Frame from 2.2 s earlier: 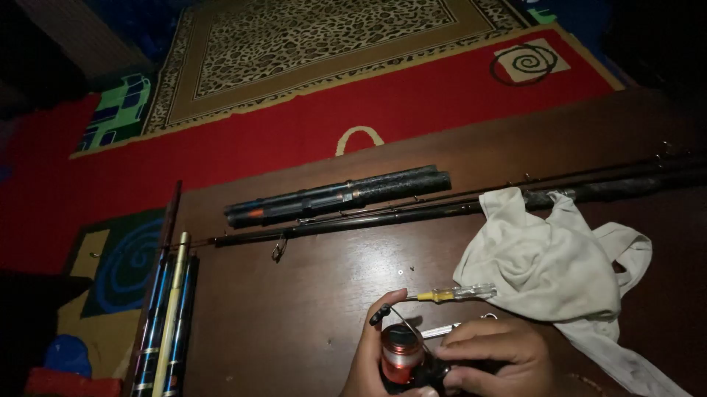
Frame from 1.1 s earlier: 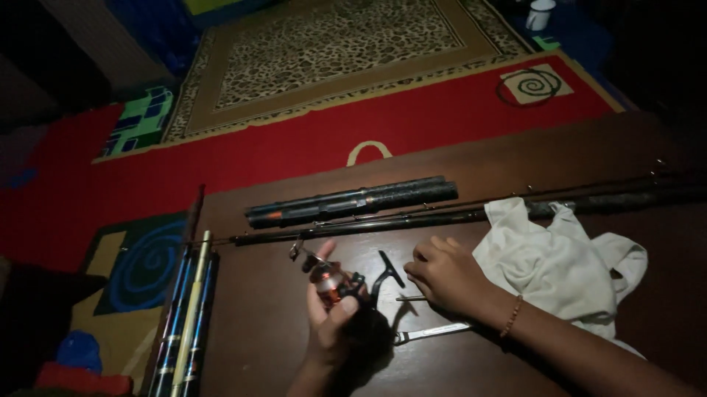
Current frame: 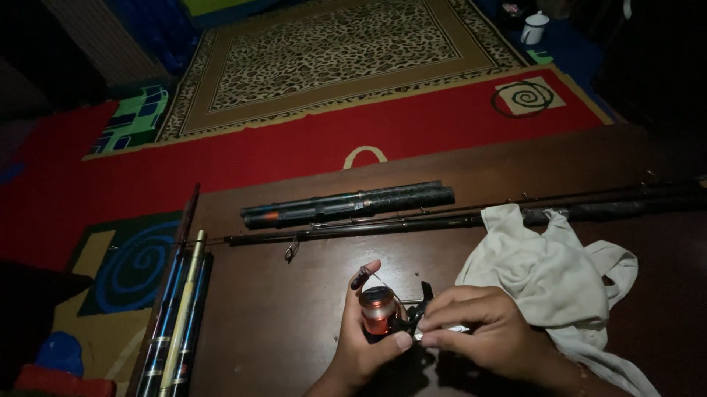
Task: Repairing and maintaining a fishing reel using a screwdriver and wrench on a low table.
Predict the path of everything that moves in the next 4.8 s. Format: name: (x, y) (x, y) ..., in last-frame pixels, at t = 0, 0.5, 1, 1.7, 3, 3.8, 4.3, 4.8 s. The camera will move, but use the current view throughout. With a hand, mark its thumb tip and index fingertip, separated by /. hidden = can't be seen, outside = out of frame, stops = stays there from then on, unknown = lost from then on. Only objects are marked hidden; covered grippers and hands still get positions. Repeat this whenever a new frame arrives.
black and red spinning fishing reel: (387, 316) (391, 321) (393, 324) (401, 331) (406, 336) stops
wire bail arm with black ends: (373, 277) (385, 282) (389, 285) (399, 296) (402, 307) (398, 310) (398, 317) (399, 318)
left hand: (405, 336)/(376, 261) (412, 343)/(380, 265) (416, 347)/(381, 266) (424, 366)/(391, 271) (418, 360)/(392, 272) (418, 358)/(388, 272) (422, 360)/(384, 270) (421, 359)/(380, 269)
right hand: (430, 344)/(423, 334) (439, 349)/(432, 333) (443, 348)/(429, 344) (440, 350)/(431, 342) (449, 352)/(434, 349) (451, 361)/(438, 356) stops

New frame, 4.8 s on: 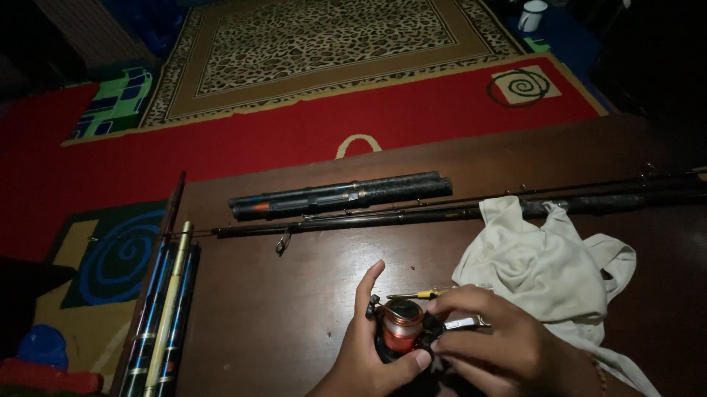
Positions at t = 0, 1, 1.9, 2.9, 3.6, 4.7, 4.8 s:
black and red spinning fishing reel: (404, 331) (403, 329) (407, 332) (405, 324) (356, 280) (346, 269) (341, 269)
wire bail arm with black ends: (398, 312) (397, 303) (401, 305) (400, 288) (338, 245) (345, 253) (340, 256)
left hand: (420, 353)/(379, 262) (419, 351)/(382, 263) (426, 354)/(383, 265) (411, 344)/(398, 276) (360, 292)/(341, 239) (373, 290)/(309, 228) (368, 289)/(299, 228)
right hand: (449, 358)/(441, 349) (450, 351)/(439, 342) (449, 347)/(440, 338) (450, 345)/(431, 329) (471, 292)/(454, 275) (489, 298)/(468, 272) (489, 305)/(471, 278)

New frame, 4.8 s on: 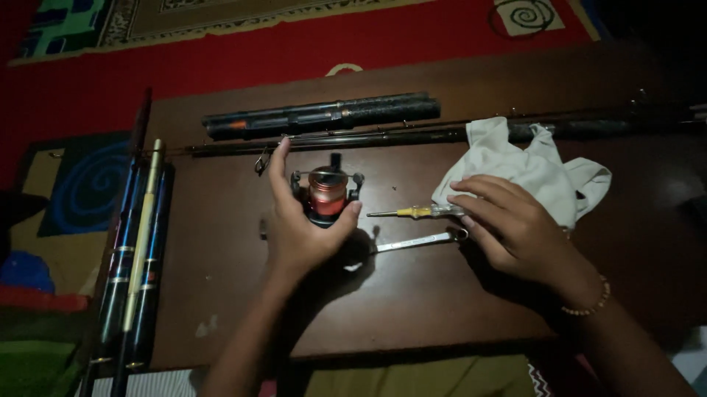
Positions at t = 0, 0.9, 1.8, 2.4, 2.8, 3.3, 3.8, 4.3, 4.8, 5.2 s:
black and red spinning fishing reel: (327, 197) (317, 240) (326, 253) (316, 263) stops
wire bail arm with black ends: (326, 172) (342, 207) hidden hidden hidden hidden hidden hidden hidden hidden
left hand: (353, 206)/(285, 141) (330, 243)/(304, 197) (330, 273)/(320, 227) (367, 368)/(356, 341) (379, 393)/(364, 359) (392, 346)/(378, 344) (400, 351)/(386, 354) (408, 348)/(395, 344) (415, 369)/(407, 343) (417, 388)/(408, 350)
right hand: (468, 225)/(453, 199) (475, 260)/(458, 236) (470, 271)/(459, 238) (482, 345)/(476, 316) (464, 388)/(457, 353) (431, 352)/(441, 342) (425, 350)/(441, 351) (430, 356)/(432, 336) (438, 366)/(427, 333) (444, 387)/(421, 351)

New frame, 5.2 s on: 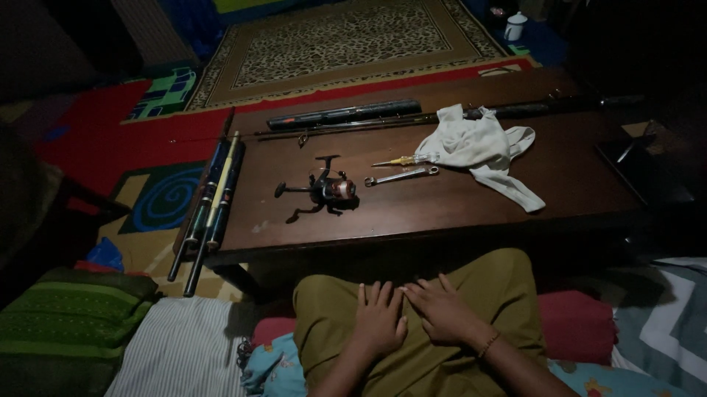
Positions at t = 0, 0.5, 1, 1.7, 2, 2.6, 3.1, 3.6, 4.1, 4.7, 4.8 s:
black and red spinning fishing reel: (328, 191) (328, 191) (328, 191) (328, 191) (328, 191) (328, 191) (328, 191) (338, 163) (347, 150) (370, 110) (373, 108)
left hand: (404, 317)/(397, 288) (404, 343)/(395, 309) (405, 363)/(396, 332) (411, 310)/(392, 267) (404, 232)/(384, 191) (389, 198)/(372, 168) (336, 240)/(328, 227) (332, 198)/(308, 178) (332, 188)/(333, 162) (361, 128)/(358, 113) (364, 121)/(359, 124)
right hand: (426, 317)/(407, 288) (420, 337)/(400, 308) (415, 361)/(399, 331) (416, 312)/(397, 268) (412, 231)/(392, 191) (400, 191)/(382, 169) (384, 177)/(374, 150) (355, 179)/(354, 152) (369, 167)/(358, 146) (394, 141)/(387, 127) (396, 136)/(389, 126)

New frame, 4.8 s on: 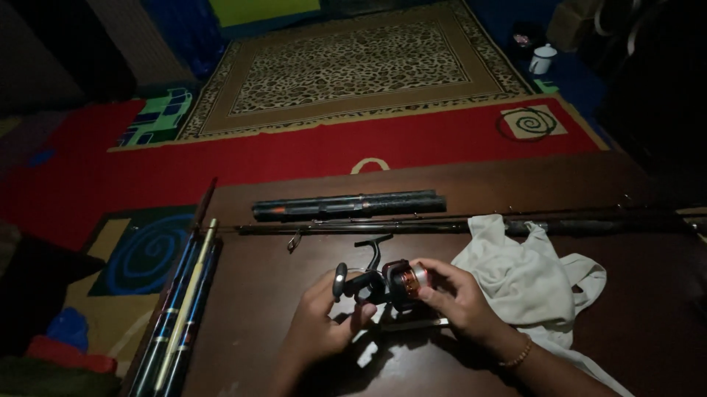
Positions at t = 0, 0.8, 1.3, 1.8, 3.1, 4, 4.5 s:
black and red spinning fishing reel: (390, 285) (397, 260) (354, 251) (363, 250) (372, 260) (374, 260) (389, 272)
wire bail arm with black ends: hidden (404, 258) (438, 248) (440, 252) (440, 269) (440, 262) (448, 251)
left hand: (376, 306)/(369, 291) (387, 258)/(393, 253) (334, 245)/(342, 245) (348, 249)/(358, 250) (354, 252)/(383, 249) (391, 279)/(364, 249) (402, 293)/(392, 271)
right hand: (421, 296)/(410, 268) (434, 269)/(419, 255) (441, 255)/(436, 239) (437, 261)/(431, 256) (463, 263)/(452, 251) stops

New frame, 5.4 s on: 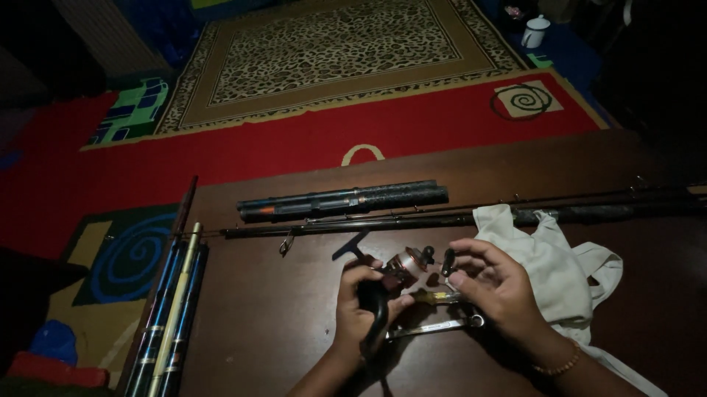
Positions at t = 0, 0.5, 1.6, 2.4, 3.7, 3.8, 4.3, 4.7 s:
black and red spinning fishing reel: (387, 282) (394, 284) (415, 294) (404, 299) (412, 317) (412, 318) (413, 317) (410, 313)
wire bail arm with black ends: (440, 268) (435, 284) hidden (431, 267) (411, 270) (411, 271) (401, 278) (415, 276)
left hand: (407, 303)/(377, 278) (411, 305)/(392, 266) (399, 288)/(414, 263) (398, 312)/(408, 263) (423, 335)/(424, 297) (424, 336)/(424, 295) (421, 335)/(425, 303) (419, 331)/(418, 289)
right hand: (454, 283)/(451, 248) (442, 300)/(430, 266) (433, 313)/(420, 299) (434, 304)/(444, 301) (449, 314)/(438, 292) (452, 315)/(439, 297) (448, 319)/(439, 304) (449, 319)/(437, 306)

